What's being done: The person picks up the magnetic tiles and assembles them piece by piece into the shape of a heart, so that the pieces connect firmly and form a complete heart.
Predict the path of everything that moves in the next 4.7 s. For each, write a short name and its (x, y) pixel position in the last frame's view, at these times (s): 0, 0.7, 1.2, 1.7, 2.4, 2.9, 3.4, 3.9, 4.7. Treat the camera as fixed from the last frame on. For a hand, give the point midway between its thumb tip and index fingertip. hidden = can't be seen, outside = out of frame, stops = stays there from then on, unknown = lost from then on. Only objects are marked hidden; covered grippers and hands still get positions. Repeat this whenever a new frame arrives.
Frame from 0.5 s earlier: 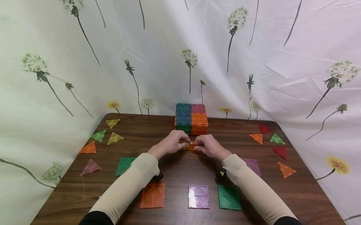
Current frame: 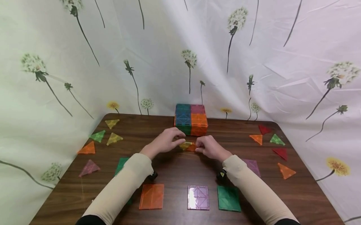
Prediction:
orange triangle tile: (192, 148) (192, 148) (192, 148) (192, 149) (192, 149) (192, 148) (192, 148) (197, 149) (224, 125)
yellow triangle tile: (186, 146) (184, 145) (184, 145) (184, 145) (184, 145) (185, 146) (185, 146) (189, 146) (218, 117)
yellow triangle tile: (114, 138) (119, 138) (122, 137) (140, 140) (164, 147) (178, 148) (178, 148) (179, 149) (210, 115)
left hand: (177, 140) (116, 138) (118, 136) (133, 136) (157, 144) (167, 146) (170, 144) (151, 140) (91, 157)
right hand: (188, 149) (189, 150) (189, 149) (189, 149) (190, 150) (189, 150) (189, 150) (193, 151) (220, 129)

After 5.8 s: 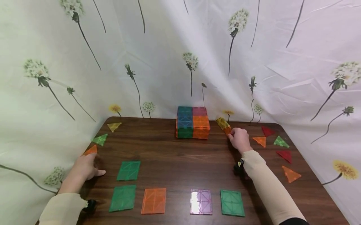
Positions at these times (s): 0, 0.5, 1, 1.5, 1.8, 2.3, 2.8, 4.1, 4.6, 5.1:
orange triangle tile: (227, 131) (221, 131) stops
purple triangle tile: hidden (97, 164) (136, 152) (174, 152) (179, 150) (180, 151) (179, 152) (180, 152) (185, 153) (186, 153)
orange triangle tile: (261, 141) (261, 141) (261, 141) (261, 141) (261, 141) (255, 139) (257, 141) (209, 145) (191, 149) (192, 151)
left hand: (95, 165) (96, 161) (133, 146) (168, 147) (172, 147) (171, 147) (171, 148) (173, 148) (177, 149) (178, 148)
right hand: (222, 135) (213, 135) (213, 136) (213, 137) (223, 135) (247, 139) (250, 142) (201, 145) (185, 148) (187, 149)

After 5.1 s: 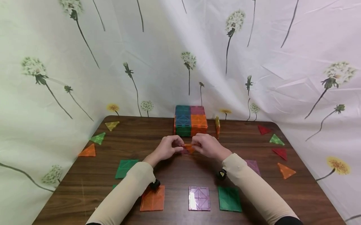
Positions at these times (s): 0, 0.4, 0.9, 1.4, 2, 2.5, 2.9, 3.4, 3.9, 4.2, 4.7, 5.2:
purple triangle tile: (184, 151) (184, 151) (183, 151) (183, 151) (183, 151) (183, 150) (183, 151) (183, 151) (184, 151) (184, 151) (183, 151) (191, 139)
orange triangle tile: (190, 148) (190, 148) (191, 148) (191, 148) (191, 148) (191, 147) (192, 148) (192, 148) (192, 147) (192, 148) (192, 148) (200, 138)
orange triangle tile: (285, 171) (285, 171) (285, 171) (284, 170) (282, 168) (269, 155) (241, 148) (215, 148) (200, 150) (199, 150) (199, 150) (208, 143)
left hand: (177, 147) (178, 146) (177, 147) (177, 146) (177, 146) (177, 146) (177, 146) (177, 147) (177, 146) (177, 146) (173, 144) (131, 137)
right hand: (185, 147) (186, 147) (220, 143) (266, 161) (273, 170) (260, 156) (236, 149) (211, 147) (196, 149) (193, 148) (192, 148) (203, 140)

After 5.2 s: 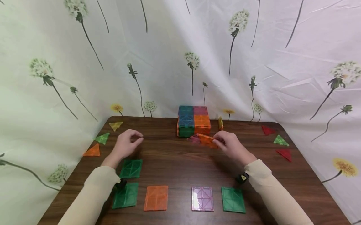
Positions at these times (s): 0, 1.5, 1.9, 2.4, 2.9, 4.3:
purple triangle tile: (195, 139) (230, 124) stops
orange triangle tile: (204, 139) (233, 125) stops
orange triangle tile: (212, 144) (235, 131) stops
orange triangle tile: (93, 151) (98, 148) (99, 150) (130, 144) (164, 150) (185, 151)
left hand: (135, 137) (93, 149) (95, 145) (122, 140) (157, 146) (177, 148)
right hand: (206, 141) (230, 130) (228, 128) (230, 127) (254, 136) (275, 154)

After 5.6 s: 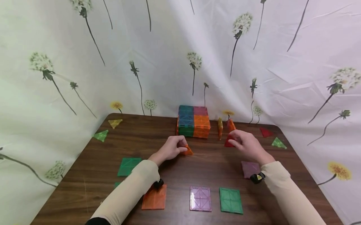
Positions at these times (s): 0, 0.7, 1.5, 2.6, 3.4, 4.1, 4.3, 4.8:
red triangle tile: (230, 142) (196, 149) stops
light green triangle tile: (278, 144) (278, 144) (278, 144) (277, 144) (276, 152) (253, 148) (237, 148) (214, 151)
right hand: (221, 140) (191, 146) (192, 149) (269, 143) (264, 153) (245, 147) (232, 147) (211, 151)

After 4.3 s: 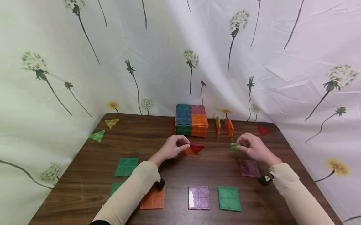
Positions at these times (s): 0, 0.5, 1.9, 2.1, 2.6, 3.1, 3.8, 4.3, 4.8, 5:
orange triangle tile: (188, 151) (189, 151) (187, 151) (186, 151) (204, 138) (236, 116) (240, 123) (237, 124) stops
red triangle tile: (196, 149) (196, 149) (195, 148) (195, 149) (215, 139) (245, 120) (245, 126) (240, 125) stops
light green triangle tile: (235, 146) (212, 150) (202, 152) (203, 152) (222, 146) (248, 131) (247, 135) (242, 135) stops
light green triangle tile: (98, 136) (98, 136) (98, 136) (98, 136) (98, 136) (102, 134) (102, 139) (102, 143) (122, 135) (140, 134)
left hand: (183, 145) (182, 145) (179, 146) (170, 143) (120, 132) (94, 138) (94, 140) (97, 140) (115, 131) (132, 132)
right hand: (229, 146) (209, 150) (194, 149) (196, 149) (216, 142) (245, 126) (243, 129) (237, 130) (237, 129) (242, 130)

